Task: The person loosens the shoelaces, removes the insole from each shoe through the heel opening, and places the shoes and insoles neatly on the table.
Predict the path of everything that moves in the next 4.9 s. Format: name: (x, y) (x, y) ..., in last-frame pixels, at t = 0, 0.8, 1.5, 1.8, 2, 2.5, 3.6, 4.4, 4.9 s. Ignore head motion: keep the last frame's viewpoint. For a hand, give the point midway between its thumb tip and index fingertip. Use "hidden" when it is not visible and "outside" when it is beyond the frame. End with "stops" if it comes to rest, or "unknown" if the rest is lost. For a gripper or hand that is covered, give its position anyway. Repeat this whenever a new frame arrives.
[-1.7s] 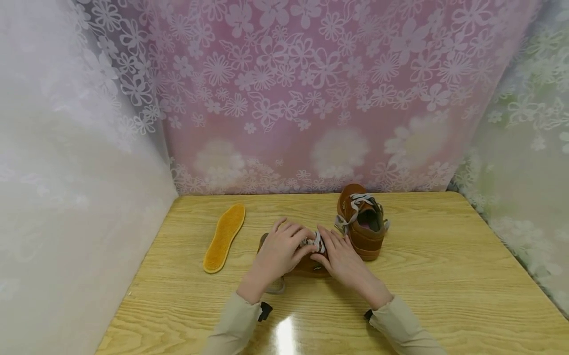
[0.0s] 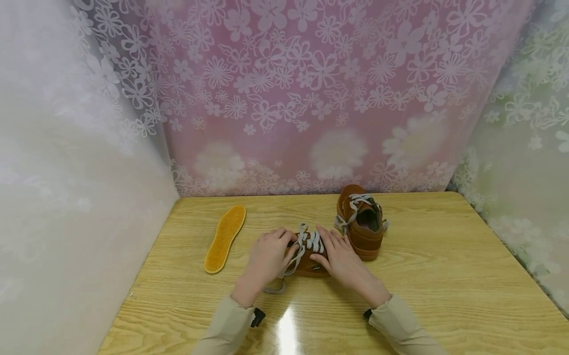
gray shoelace: (300, 248) (302, 252) (297, 250) (296, 247) (301, 250) (303, 252) (297, 252) (302, 260) (303, 258)
left hand: (303, 242) (309, 240) (298, 224) (300, 220) (306, 228) (307, 244) (299, 230) (311, 251) (308, 243)

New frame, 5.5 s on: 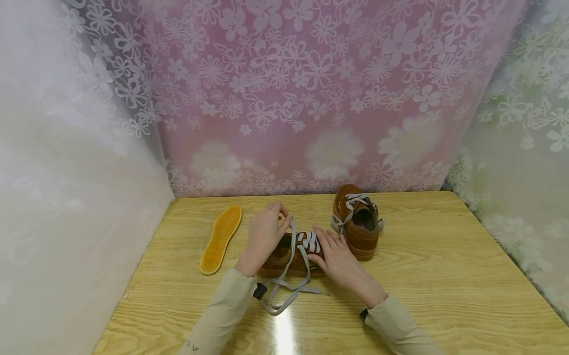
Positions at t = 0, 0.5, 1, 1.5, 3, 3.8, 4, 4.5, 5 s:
left hand: (296, 216) (303, 251) (303, 213) (303, 237) (305, 246) (304, 215) (306, 222) (303, 224) (302, 234)

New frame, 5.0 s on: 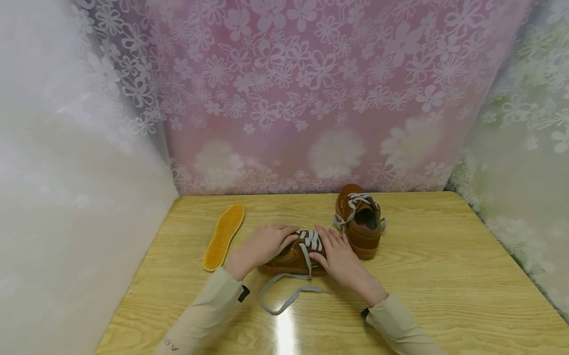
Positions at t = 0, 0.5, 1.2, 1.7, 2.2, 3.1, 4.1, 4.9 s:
left hand: (304, 232) (295, 235) (293, 238) (292, 240) (293, 242) (292, 241) (281, 227) (285, 251)

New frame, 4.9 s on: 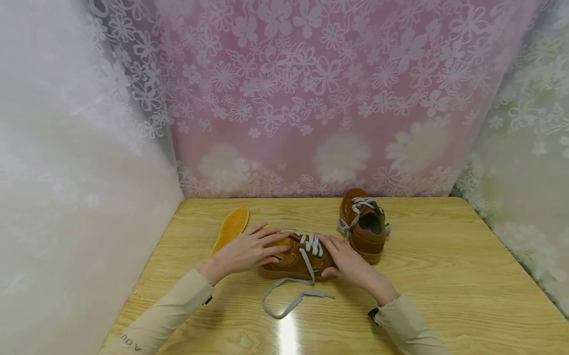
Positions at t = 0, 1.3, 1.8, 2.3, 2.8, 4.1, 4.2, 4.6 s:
yellow insole: (284, 246) (283, 247) (269, 240) (252, 217) (245, 231) (253, 241) stops
left hand: (289, 254) (283, 252) (271, 245) (252, 224) (257, 229) (263, 236) stops

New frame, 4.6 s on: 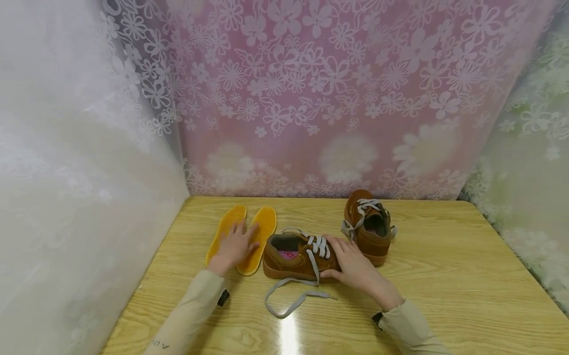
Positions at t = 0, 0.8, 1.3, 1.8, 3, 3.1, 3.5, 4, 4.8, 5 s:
brown suede shoe: (309, 258) (309, 258) (310, 258) (311, 258) (312, 271) (316, 271) stops
gray shoelace: (313, 258) (313, 258) (313, 260) (315, 263) (330, 251) (332, 249) (332, 250) (331, 251) (327, 249) (325, 248)
left hand: (265, 235) (280, 223) (315, 232) (316, 235) (306, 251) (308, 253) (301, 250) (304, 256) (307, 249) (313, 249)
right hand: (328, 253) (328, 250) (305, 291) (319, 298) (345, 254) (346, 250) (348, 249) (348, 254) (341, 260) (338, 261)

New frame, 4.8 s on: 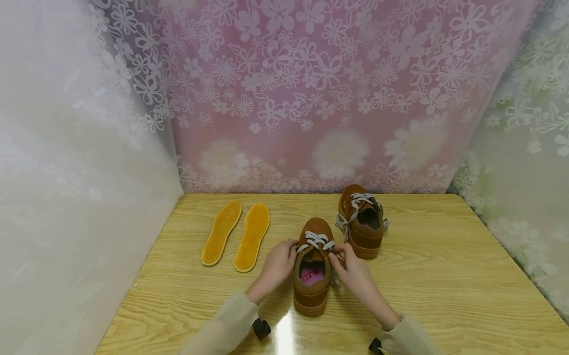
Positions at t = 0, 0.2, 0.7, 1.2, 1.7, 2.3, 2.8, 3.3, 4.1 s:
brown suede shoe: (313, 265) (313, 265) (317, 266) (328, 252) (365, 243) (428, 243) (424, 252) (417, 246) (401, 223)
gray shoelace: (322, 244) (320, 242) (321, 241) (332, 228) (369, 214) (432, 215) (429, 226) (419, 222) (403, 204)
left hand: (303, 244) (308, 243) (310, 250) (322, 239) (359, 228) (422, 233) (429, 251) (421, 247) (407, 238)
right hand: (336, 253) (333, 254) (336, 253) (348, 240) (391, 227) (462, 228) (456, 235) (447, 228) (424, 209)

